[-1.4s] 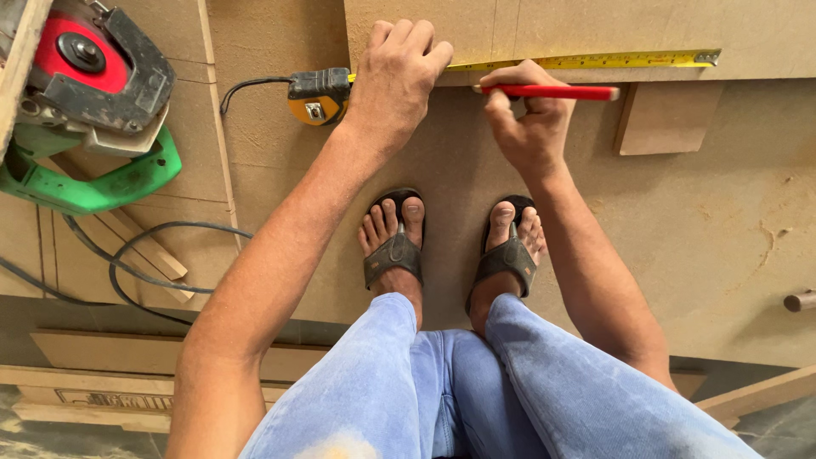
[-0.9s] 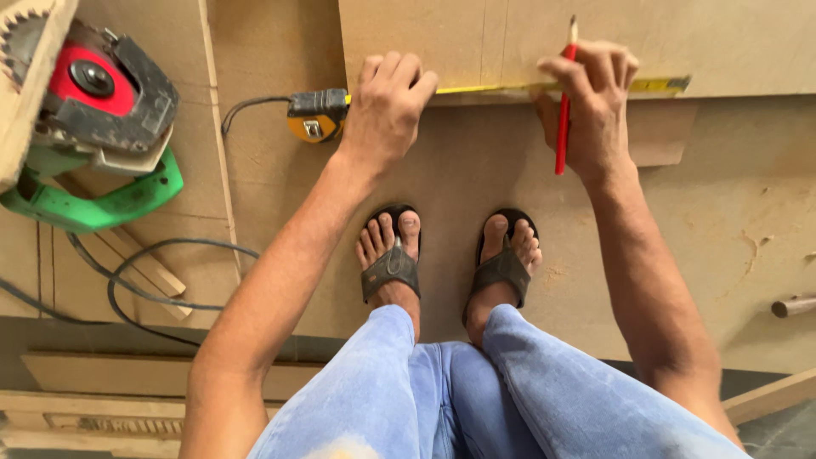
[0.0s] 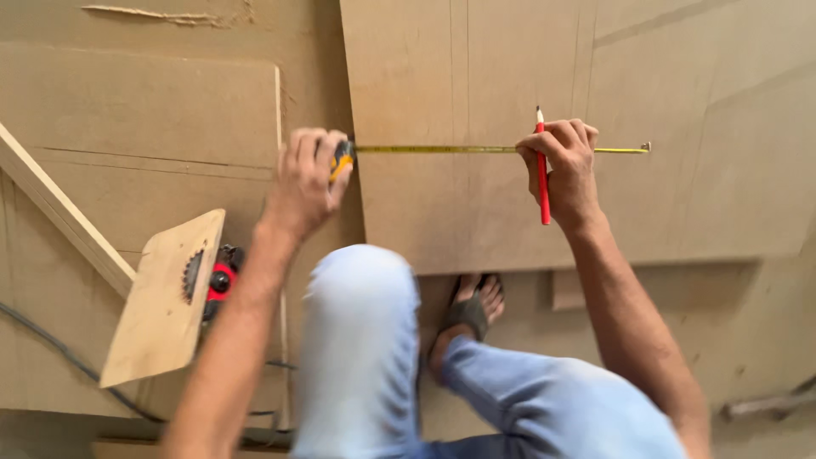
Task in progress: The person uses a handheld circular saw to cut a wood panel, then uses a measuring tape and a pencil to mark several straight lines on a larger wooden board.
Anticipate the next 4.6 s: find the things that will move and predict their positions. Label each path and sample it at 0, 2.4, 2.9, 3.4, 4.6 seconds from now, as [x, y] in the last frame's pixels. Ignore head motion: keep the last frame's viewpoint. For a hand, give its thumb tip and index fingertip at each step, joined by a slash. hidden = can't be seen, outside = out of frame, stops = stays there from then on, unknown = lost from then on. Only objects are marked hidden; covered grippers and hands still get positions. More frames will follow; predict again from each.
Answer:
yellow and black tape measure: [342, 158] [359, 23] stops
red pencil: [542, 167] hidden [567, 36] [567, 30] [568, 17]
left hand: [357, 175]/[344, 140] [445, 7]/outside [456, 2]/outside outside outside

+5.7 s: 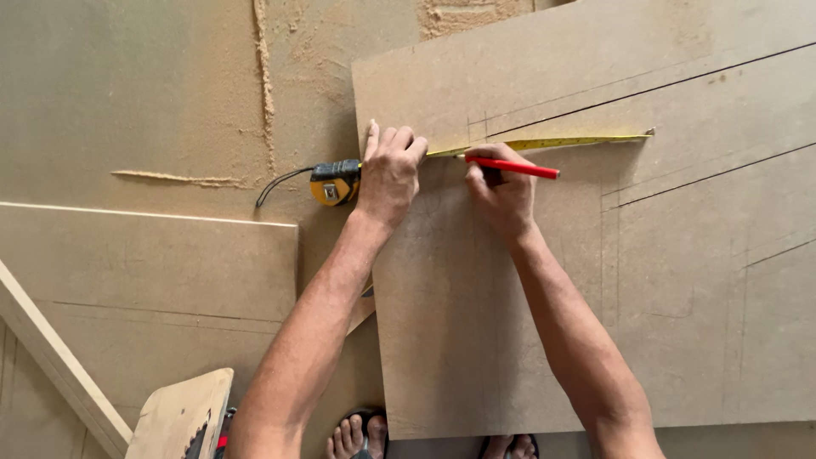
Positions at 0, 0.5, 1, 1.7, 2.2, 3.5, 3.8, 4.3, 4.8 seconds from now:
yellow and black tape measure: [335, 182] [337, 179] [338, 181] [340, 181] [341, 181] [327, 163] [309, 168] [411, 278] [385, 277]
red pencil: [510, 166] [510, 163] [512, 165] [512, 167] [513, 169] [555, 229] [532, 254] [555, 311] [627, 299]
left hand: [411, 149]/[419, 151] [411, 151]/[423, 149] [412, 149]/[423, 150] [414, 151]/[427, 150] [413, 152]/[426, 152] [320, 131]/[325, 133] [297, 130]/[303, 137] [446, 259]/[450, 257] [462, 286]/[443, 266]
right hand: [476, 163]/[472, 153] [475, 163]/[469, 152] [475, 163]/[469, 153] [476, 163]/[469, 154] [476, 165]/[470, 156] [509, 222]/[503, 217] [492, 252]/[488, 244] [535, 290]/[536, 277] [602, 277]/[602, 282]

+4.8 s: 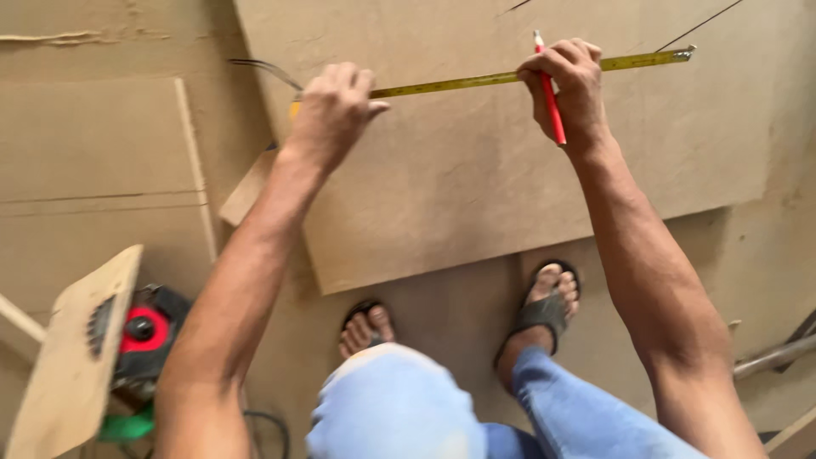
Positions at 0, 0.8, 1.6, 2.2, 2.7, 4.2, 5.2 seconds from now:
yellow and black tape measure: [300, 110] [352, 124] [342, 152] [437, 128] [422, 125] [432, 115] [433, 115]
red pencil: [549, 92] [683, 80] [672, 95] [658, 71] [662, 65] [659, 56] [680, 66]
left hand: [388, 113]/[363, 91] [392, 118]/[380, 117] [384, 142]/[392, 129] [513, 95]/[512, 82] [493, 96]/[495, 85] [511, 77]/[509, 70] [512, 78]/[510, 70]
right hand: [525, 75]/[525, 78] [661, 64]/[664, 61] [646, 82]/[646, 79] [627, 58]/[632, 52] [631, 53]/[639, 47] [631, 32]/[638, 28] [637, 55]/[634, 43]

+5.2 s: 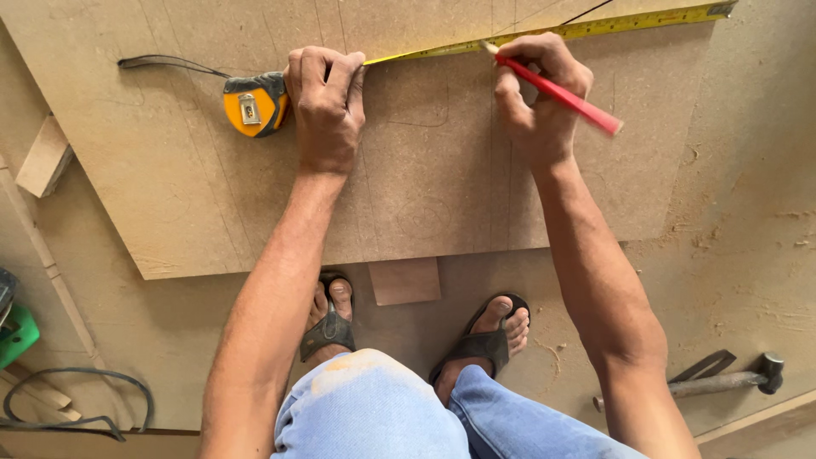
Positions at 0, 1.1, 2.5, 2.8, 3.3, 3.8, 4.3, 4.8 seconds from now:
yellow and black tape measure: [255, 105] [258, 98] [261, 100] [260, 100] [263, 106] [258, 103] outside outside
red pencil: [555, 89] [546, 61] [550, 67] [549, 64] [511, 74] [490, 75] outside outside
left hand: [368, 67]/[360, 58] [369, 64]/[363, 55] [370, 67]/[365, 56] [370, 66]/[365, 56] [372, 72]/[366, 64] [363, 69]/[359, 56] outside outside
right hand: [512, 64]/[509, 49] [500, 61]/[490, 50] [502, 64]/[492, 52] [503, 69]/[491, 61] [496, 50]/[491, 33] [461, 45]/[464, 43] outside outside

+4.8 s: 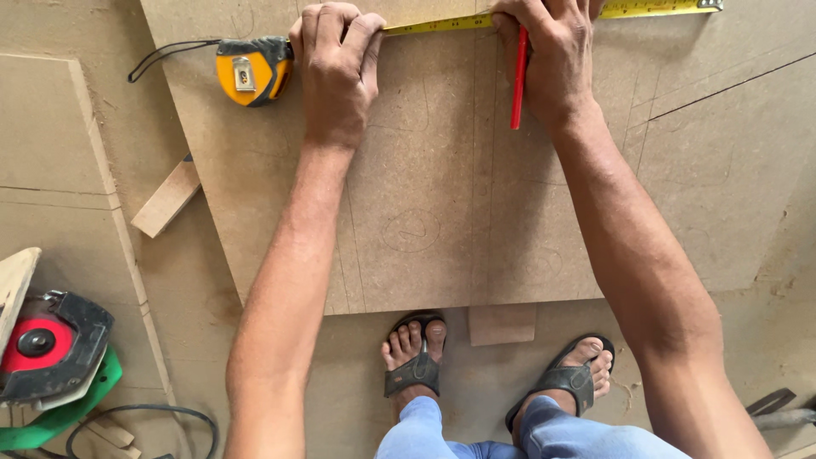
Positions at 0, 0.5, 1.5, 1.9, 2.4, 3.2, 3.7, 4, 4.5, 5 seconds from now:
yellow and black tape measure: [251, 71] [265, 70] [271, 70] [269, 72] [270, 70] [274, 75] stops
red pencil: [520, 70] [520, 67] [518, 64] [517, 65] [518, 66] [533, 61] [541, 45] [596, 37] stops
right hand: [503, 18]/[505, 13] [502, 16]/[507, 11] [499, 13]/[504, 14] [499, 13]/[504, 13] [501, 12]/[503, 8] [490, 39]/[482, 31] [495, 40]/[483, 31] [535, 25]/[523, 23] [527, 26]/[522, 45] [527, 24]/[522, 61]

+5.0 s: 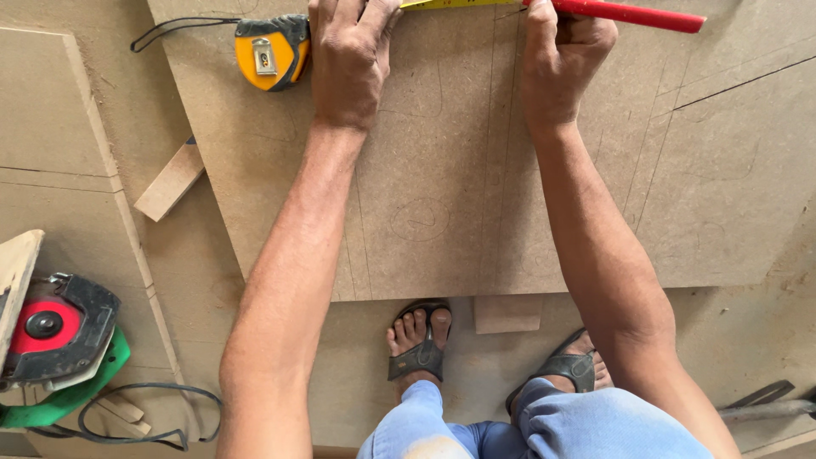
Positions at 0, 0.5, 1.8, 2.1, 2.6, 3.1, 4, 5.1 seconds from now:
yellow and black tape measure: [270, 52] [270, 51] [274, 44] [273, 49] [274, 48] [274, 49] [277, 49] [224, 199]
red pencil: [615, 11] [612, 12] [558, 17] [557, 25] [559, 19] [562, 20] [558, 18] [546, 267]
left hand: [403, 10]/outside [398, 9]/outside [398, 4]/outside [398, 10]/outside [402, 8]/outside [401, 8]/outside [401, 7]/outside [241, 192]/[200, 133]
right hand: outside/[535, 38] outside/[536, 40] [509, 10]/outside [508, 16]/outside [510, 15]/outside [511, 15]/outside [510, 21]/[498, 11] [513, 234]/[504, 225]

